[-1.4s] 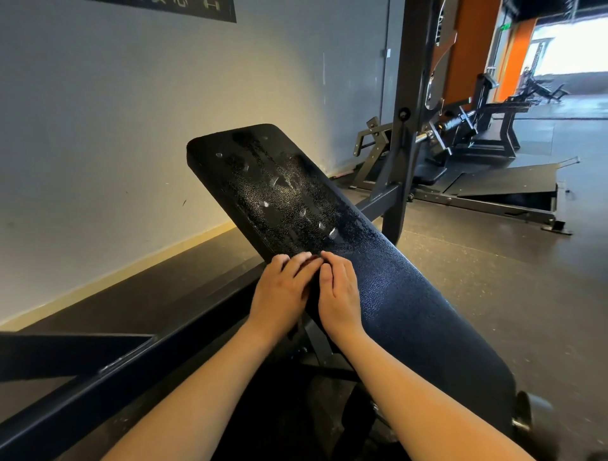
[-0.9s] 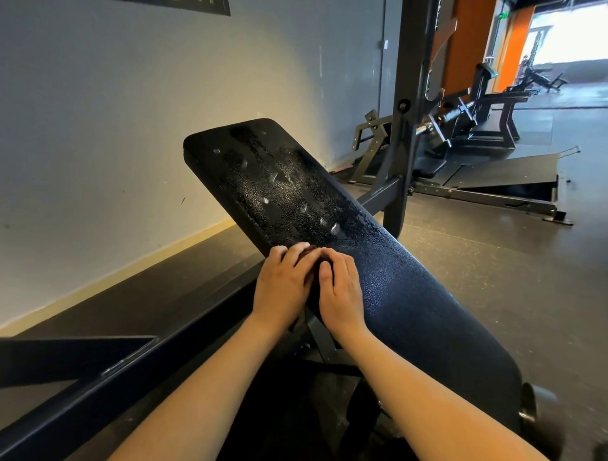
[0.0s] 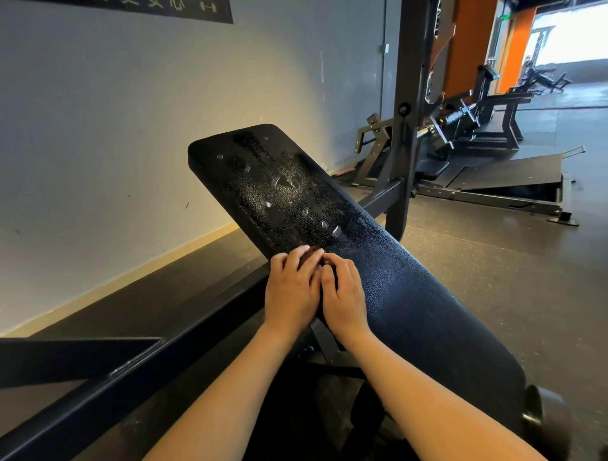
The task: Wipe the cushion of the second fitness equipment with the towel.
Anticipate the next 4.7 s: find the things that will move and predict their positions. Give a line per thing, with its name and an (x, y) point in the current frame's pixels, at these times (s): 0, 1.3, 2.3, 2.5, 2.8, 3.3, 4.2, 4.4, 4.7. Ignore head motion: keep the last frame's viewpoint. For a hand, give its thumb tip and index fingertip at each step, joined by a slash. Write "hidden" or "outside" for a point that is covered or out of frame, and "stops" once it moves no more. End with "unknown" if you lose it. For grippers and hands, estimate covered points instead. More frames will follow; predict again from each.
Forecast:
reddish-brown towel: (317, 257) (315, 273) (339, 271) (328, 279) (333, 260) (329, 267) (339, 291) (354, 331) (350, 331)
left hand: (317, 266)/(316, 252) (287, 261)/(286, 241) (318, 243)/(316, 233) (315, 243)/(313, 232) (315, 243)/(313, 230) (315, 243)/(313, 234) (327, 325)/(327, 301) (330, 332)/(327, 308) (339, 325)/(335, 301)
right hand: (326, 266)/(322, 255) (323, 243)/(322, 225) (354, 239)/(357, 223) (328, 247)/(321, 227) (338, 233)/(337, 215) (331, 244)/(329, 224) (340, 316)/(332, 290) (368, 309)/(362, 284) (358, 315)/(350, 289)

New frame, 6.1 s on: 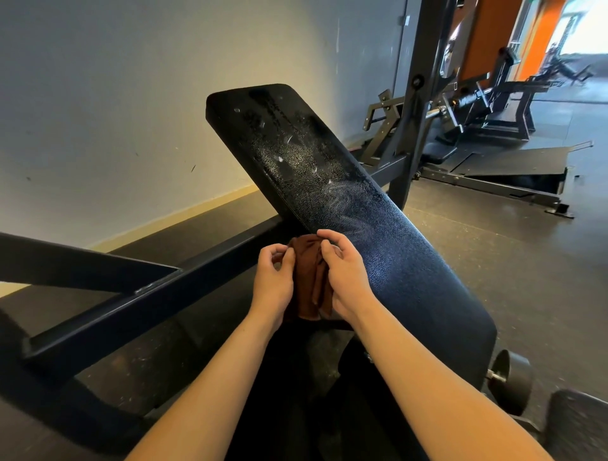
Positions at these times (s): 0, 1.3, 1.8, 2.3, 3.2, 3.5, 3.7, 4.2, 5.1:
reddish-brown towel: (311, 276) (340, 245) (338, 210) (334, 196) (348, 189) (355, 198) (346, 200) (331, 187) (350, 170)
left hand: (291, 245)/(292, 244) (327, 240)/(326, 224) (326, 233)/(326, 219) (320, 220)/(319, 209) (315, 224)/(313, 206) (312, 228)/(312, 207) (311, 227)/(314, 207) (323, 209)/(326, 194) (339, 194)/(339, 179)
right hand: (323, 246)/(314, 235) (341, 237)/(340, 218) (337, 233)/(337, 213) (332, 219)/(331, 201) (338, 209)/(340, 194) (353, 219)/(352, 202) (341, 222)/(341, 206) (334, 214)/(327, 197) (350, 190)/(344, 175)

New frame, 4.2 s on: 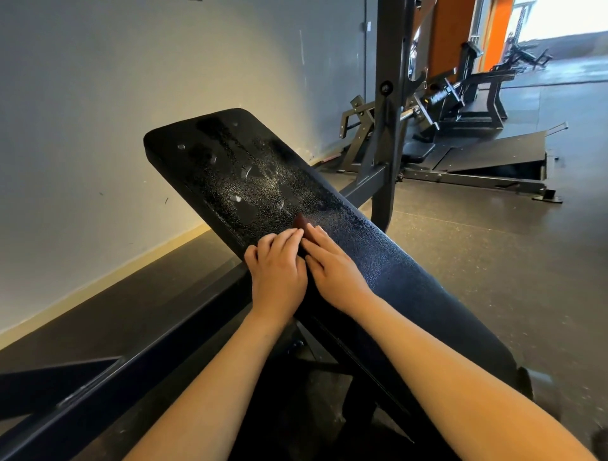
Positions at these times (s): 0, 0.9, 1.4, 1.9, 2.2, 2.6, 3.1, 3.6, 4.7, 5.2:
reddish-brown towel: (301, 224) (322, 199) (328, 213) (290, 216) (236, 212) (235, 207) (242, 204) (247, 211) (269, 222) (275, 208)
left hand: (294, 254)/(297, 233) (312, 230)/(311, 212) (283, 260)/(284, 239) (256, 264)/(254, 240) (244, 245)/(241, 222) (222, 227)/(219, 205) (228, 222)/(230, 204) (228, 231)/(231, 211) (259, 247)/(260, 223) (259, 228)/(267, 216)
right hand: (308, 257)/(298, 236) (325, 223)/(317, 206) (325, 237)/(320, 217) (288, 243)/(285, 223) (241, 231)/(236, 207) (241, 225)/(239, 204) (251, 229)/(251, 213) (252, 231)/(252, 214) (267, 256)/(261, 227) (270, 235)/(268, 213)

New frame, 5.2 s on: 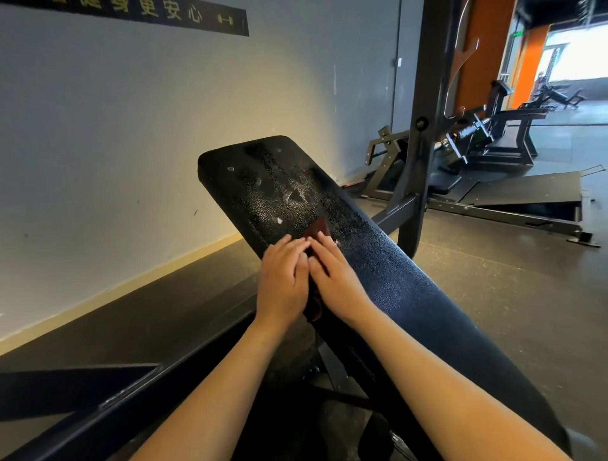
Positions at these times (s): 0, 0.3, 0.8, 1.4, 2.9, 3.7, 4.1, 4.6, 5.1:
reddish-brown towel: (316, 233) (333, 241) (352, 224) (334, 233) (365, 226) (360, 221) (350, 232) (329, 216) (311, 220)
left hand: (301, 251)/(307, 240) (306, 258)/(305, 245) (307, 254)/(307, 242) (317, 261)/(315, 247) (340, 249)/(334, 240) (341, 241)/(335, 232) (315, 264)/(311, 249) (296, 257)/(292, 244) (298, 252)/(292, 242)
right hand: (310, 259)/(308, 238) (335, 246)/(337, 228) (354, 246)/(353, 228) (337, 258)/(333, 242) (368, 249)/(367, 233) (358, 244)/(358, 229) (347, 256)/(348, 238) (325, 237)/(328, 221) (317, 248)/(312, 230)

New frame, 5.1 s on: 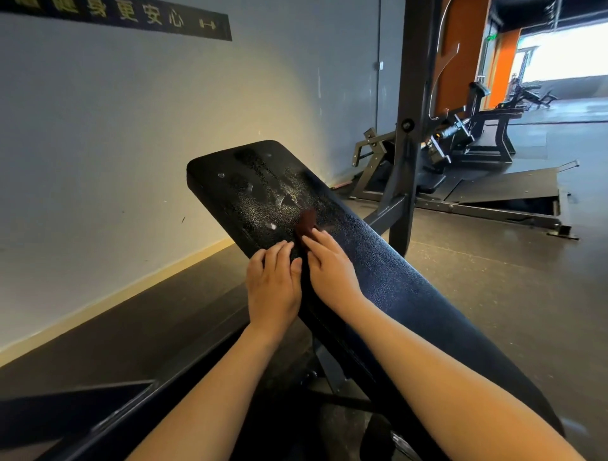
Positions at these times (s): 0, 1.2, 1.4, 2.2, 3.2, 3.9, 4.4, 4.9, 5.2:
reddish-brown towel: (305, 224) (312, 225) (314, 233) (323, 260) (322, 227) (330, 218) (286, 208) (276, 202) (270, 205)
left hand: (293, 258)/(287, 247) (299, 255)/(300, 244) (297, 265)/(298, 250) (310, 291)/(306, 272) (302, 253)/(307, 237) (264, 246)/(265, 227) (244, 229)/(249, 215) (240, 222)/(247, 212) (247, 215)/(247, 210)
right hand: (312, 252)/(306, 235) (317, 252)/(310, 235) (327, 257)/(319, 238) (331, 283)/(320, 266) (320, 251)/(314, 234) (325, 235)/(328, 223) (279, 225)/(281, 210) (269, 209)/(271, 199) (267, 217)/(264, 200)

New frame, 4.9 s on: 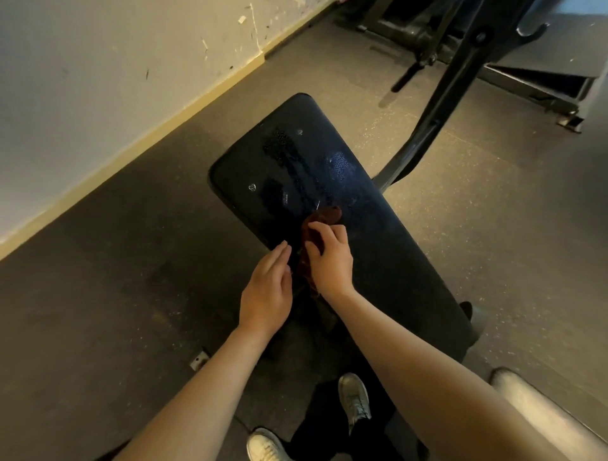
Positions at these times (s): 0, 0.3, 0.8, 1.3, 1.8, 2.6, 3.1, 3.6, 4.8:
reddish-brown towel: (316, 231) (313, 242) (302, 237) (304, 251) (285, 250) (278, 222) (277, 222) (299, 244) (359, 228)
left hand: (287, 269)/(287, 243) (293, 263)/(288, 242) (292, 254)/(288, 237) (294, 258)/(288, 238) (278, 263)/(272, 243) (275, 240)/(270, 218) (280, 231)/(266, 212) (298, 256)/(286, 234) (347, 215)/(345, 204)
right hand: (310, 242)/(310, 224) (311, 257)/(306, 234) (310, 252)/(298, 226) (305, 268)/(294, 242) (288, 259)/(283, 238) (294, 228)/(289, 213) (298, 232)/(292, 217) (310, 253)/(306, 229) (359, 219)/(361, 197)

